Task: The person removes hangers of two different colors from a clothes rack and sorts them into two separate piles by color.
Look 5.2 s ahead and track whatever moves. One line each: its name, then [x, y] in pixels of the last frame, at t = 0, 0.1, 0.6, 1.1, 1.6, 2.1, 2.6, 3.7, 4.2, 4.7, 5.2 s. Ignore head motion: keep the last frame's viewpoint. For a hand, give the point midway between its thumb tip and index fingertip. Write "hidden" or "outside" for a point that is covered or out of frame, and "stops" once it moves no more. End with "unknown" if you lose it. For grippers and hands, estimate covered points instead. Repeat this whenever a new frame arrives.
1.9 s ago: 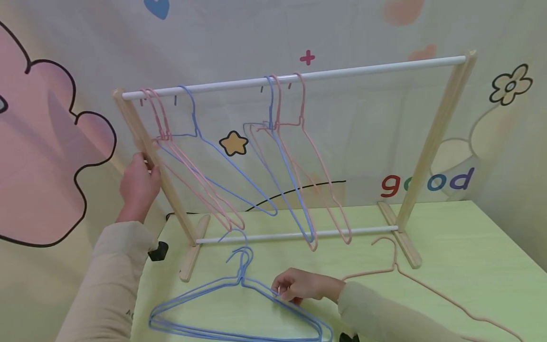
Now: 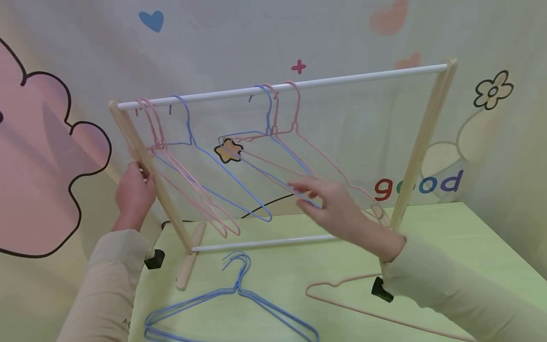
pink wire hanger: [303, 160] [303, 160] [303, 161] [307, 153] [345, 131] [386, 156] [395, 195] [402, 268] [398, 290] [398, 292] [397, 295]
right hand: [294, 192] [304, 175] [326, 164] [336, 161] [380, 150] [417, 170] [425, 200] [428, 262] [435, 282] [436, 284] [429, 287]

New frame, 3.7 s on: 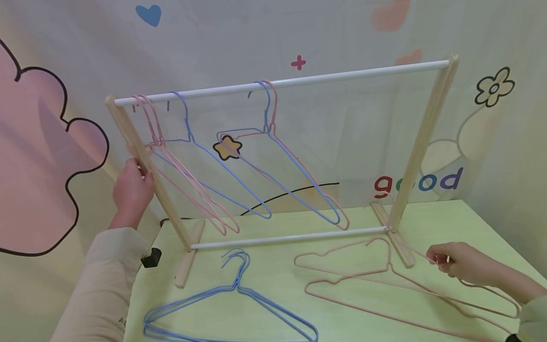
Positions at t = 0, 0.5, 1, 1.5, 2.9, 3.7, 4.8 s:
pink wire hanger: [402, 266] [398, 288] [398, 290] [396, 293] stops
pink wire hanger: [281, 161] [281, 161] [281, 161] [281, 161] [281, 161] [282, 160] [321, 135]
right hand: [428, 260] [435, 280] [435, 282] [428, 284] [357, 193] [317, 175] [363, 162]

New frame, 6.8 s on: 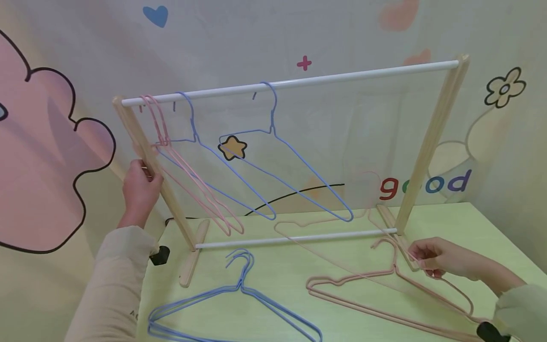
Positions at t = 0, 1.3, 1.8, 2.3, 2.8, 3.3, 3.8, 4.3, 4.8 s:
pink wire hanger: [374, 245] hidden hidden [400, 294] stops
blue wire hanger: [281, 159] [281, 159] [281, 159] [281, 159] [281, 159] [281, 159] [281, 159] [281, 157] [294, 138]

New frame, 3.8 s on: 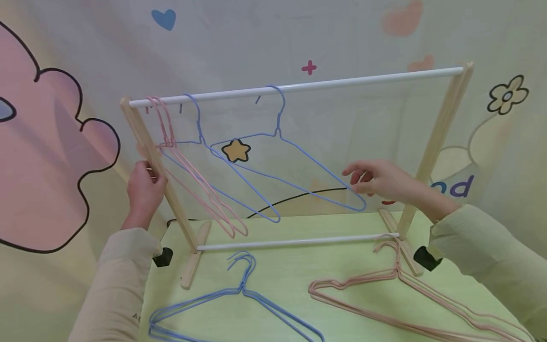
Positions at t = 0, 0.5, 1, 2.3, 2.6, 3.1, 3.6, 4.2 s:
blue wire hanger: [285, 160] [285, 160] [298, 141] [301, 209] [287, 240] [271, 268] [246, 297] [236, 308]
right hand: [345, 182] [338, 187] [356, 181] [360, 237] [346, 261] [331, 287] [311, 309] [299, 318]

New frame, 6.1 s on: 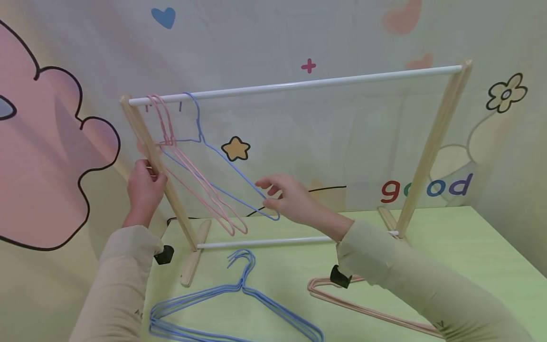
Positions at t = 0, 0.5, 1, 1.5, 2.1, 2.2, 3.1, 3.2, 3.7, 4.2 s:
blue wire hanger: [214, 165] [214, 165] [219, 140] [248, 147] [263, 195] [263, 197] [261, 235] [257, 247] [238, 287] [236, 304]
right hand: [263, 193] [264, 198] [277, 188] [311, 195] [330, 229] [329, 233] [318, 268] [316, 275] [306, 301] [300, 316]

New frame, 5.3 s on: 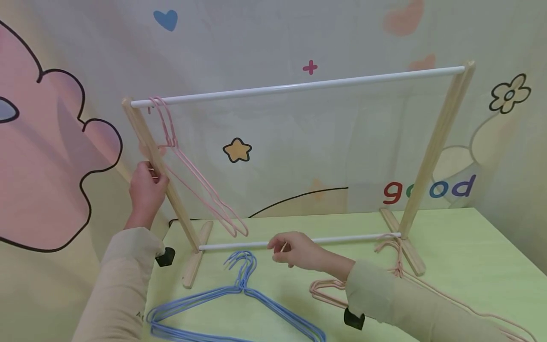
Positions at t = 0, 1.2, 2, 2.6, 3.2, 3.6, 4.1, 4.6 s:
pink wire hanger: [193, 176] [193, 176] [213, 151] [242, 140] [287, 139] [308, 143] [342, 191] [363, 240]
right hand: [273, 250] [236, 212] [265, 196] [309, 185] [352, 182] [382, 186] [414, 222] [432, 260]

